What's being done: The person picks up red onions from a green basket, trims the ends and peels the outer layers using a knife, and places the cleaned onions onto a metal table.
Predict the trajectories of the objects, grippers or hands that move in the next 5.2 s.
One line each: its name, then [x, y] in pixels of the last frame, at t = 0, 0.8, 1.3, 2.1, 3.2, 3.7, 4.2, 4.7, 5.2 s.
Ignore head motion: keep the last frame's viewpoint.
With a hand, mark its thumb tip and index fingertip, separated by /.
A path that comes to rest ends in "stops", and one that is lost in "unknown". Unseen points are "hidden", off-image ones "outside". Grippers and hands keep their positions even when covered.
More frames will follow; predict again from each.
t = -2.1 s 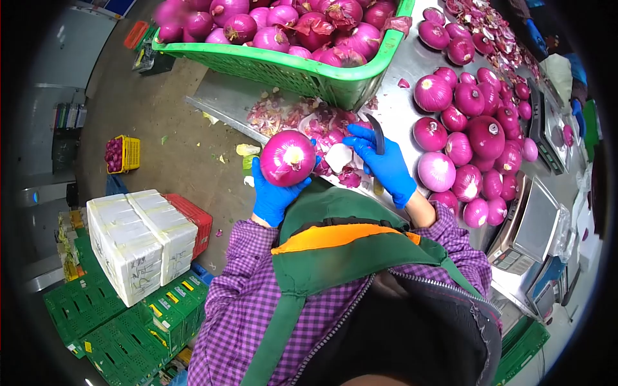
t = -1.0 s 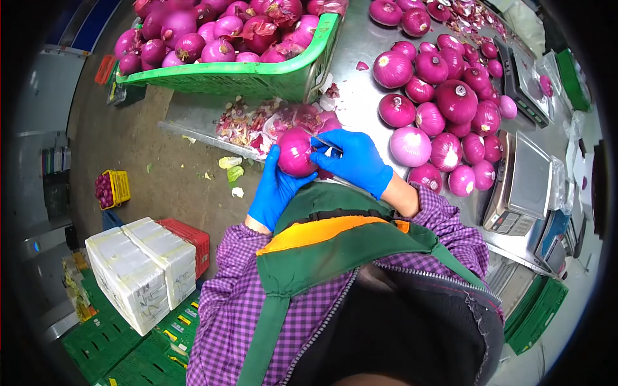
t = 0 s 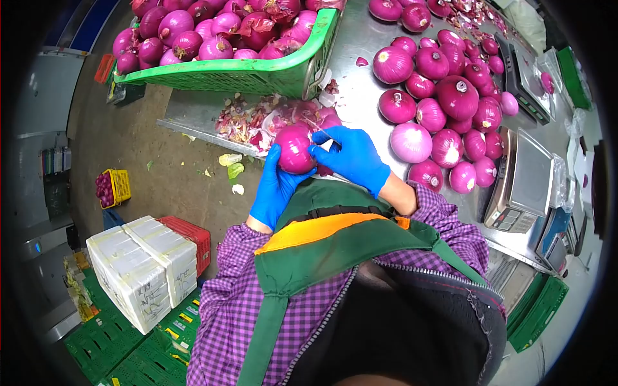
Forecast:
curved knife: [326, 136] [320, 145] [356, 180] hidden [340, 150] [243, 124] [235, 155] [288, 141] [286, 114]
red onion: [295, 150] [323, 147] [344, 145] [420, 27] [410, 23] stops
red onion: [177, 26] [177, 26] [177, 26] [177, 26] [172, 13] [188, 128] [221, 166] [244, 183] [222, 168]
right hand: [312, 151]/[317, 138] [313, 154]/[311, 134] [341, 137]/[332, 143] [344, 162]/[337, 149] [336, 162]/[335, 149] [259, 140]/[234, 102] [263, 160]/[230, 119] [298, 144]/[281, 117] [283, 138]/[279, 127]

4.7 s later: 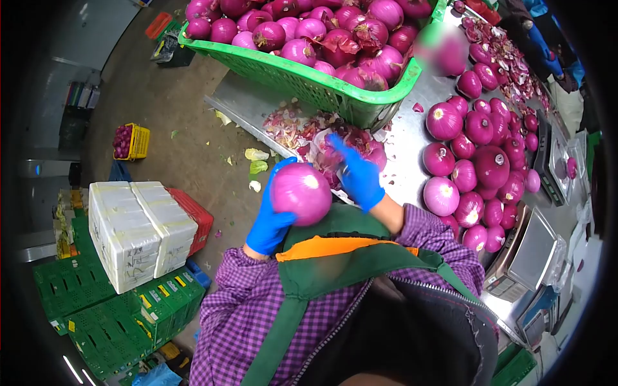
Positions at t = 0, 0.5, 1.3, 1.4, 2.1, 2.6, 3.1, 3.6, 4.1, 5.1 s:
curved knife: [340, 164] [346, 138] [319, 163] [313, 172] [323, 175] [352, 167] [369, 177] [499, 182] [490, 168] [466, 137]
red onion: [300, 194] [277, 171] [301, 173] [304, 173] [318, 188] [310, 204] [339, 186] [466, 175] [527, 170] [531, 171]
red onion: [384, 14] [384, 14] [384, 14] [384, 14] [384, 14] [384, 14] [384, 14] [384, 14] [384, 14] outside
left hand: [291, 218]/[290, 163] [257, 173]/[283, 154] [301, 189]/[283, 150] [311, 193]/[286, 150] [320, 209]/[302, 164] [268, 183]/[315, 178] [312, 165]/[335, 164] [380, 155]/[392, 161] [325, 89]/[327, 75] outside
right hand: [347, 169]/[342, 140] [338, 160]/[334, 148] [336, 174]/[324, 145] [336, 176]/[321, 146] [344, 184]/[336, 152] [347, 173]/[339, 153] [348, 207]/[352, 158] [475, 194]/[469, 193] [523, 172]/[539, 170] [443, 143]/[451, 125]

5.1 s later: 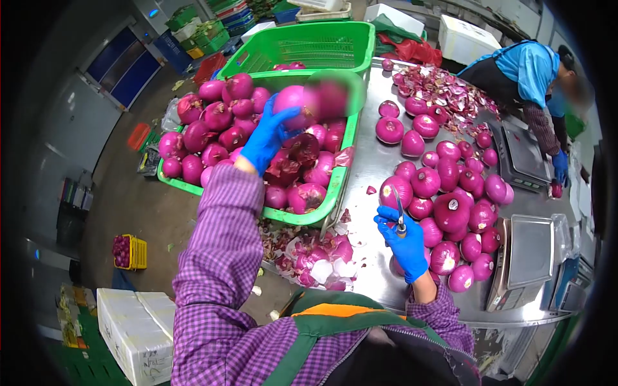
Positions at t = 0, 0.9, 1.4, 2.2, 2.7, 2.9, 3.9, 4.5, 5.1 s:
curved knife: [400, 212] [255, 277] [269, 268] [261, 256] [280, 282] [277, 281] [297, 264] [282, 275] [353, 270]
red onion: [295, 106] [246, 281] [236, 289] [257, 286] [261, 286] [267, 287] [260, 278] [279, 289] [323, 270]
left hand: [297, 112]/[289, 99] [248, 299]/[227, 265] [230, 309]/[211, 278] [257, 305]/[246, 273] [234, 291]/[259, 274] [235, 290]/[265, 275] [260, 294]/[246, 266] [260, 297]/[269, 274] [292, 267]/[316, 265]
right hand: [380, 227]/[383, 208] [278, 276]/[254, 248] [273, 289]/[255, 267] [260, 282]/[252, 263] [291, 279]/[276, 265] [297, 278]/[275, 259] [288, 272]/[281, 257] [304, 272]/[285, 254] [334, 296]/[335, 244]

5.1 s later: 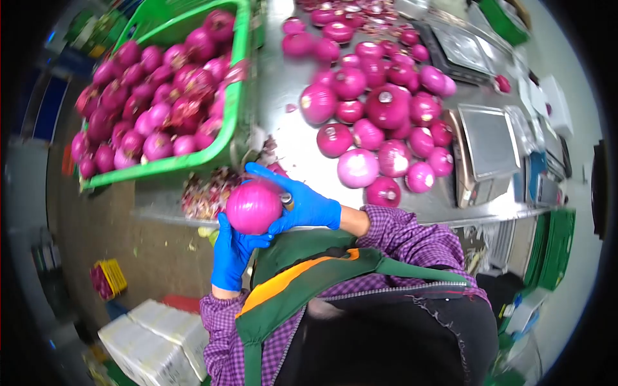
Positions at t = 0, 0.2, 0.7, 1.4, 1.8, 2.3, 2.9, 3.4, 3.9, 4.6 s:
curved knife: [282, 194] [389, 103] [354, 102] [286, 106] [185, 223] [205, 243] [230, 213] [225, 242] [233, 194] [256, 203]
red onion: [254, 207] [353, 116] [412, 85] [404, 85] stops
dark red onion: [198, 85] [198, 85] [198, 85] [138, 121] [190, 231] [214, 249] [212, 247] [225, 247] [219, 250] [217, 244]
left hand: [218, 214]/[247, 203] [272, 192]/[289, 184] [194, 91]/[184, 73] [108, 148]/[124, 112] [163, 251]/[174, 213] [184, 267]/[204, 243] [206, 262]/[194, 240] [233, 262]/[199, 239] [191, 268]/[204, 244] [198, 260]/[207, 238]
right hand: [270, 232]/[251, 170] [364, 134]/[363, 99] [407, 86]/[421, 69] [254, 151]/[247, 110] [194, 250]/[154, 223] [206, 263]/[184, 248] [232, 227]/[213, 208] [245, 230]/[217, 219] [238, 225]/[221, 206] [252, 210]/[241, 195]

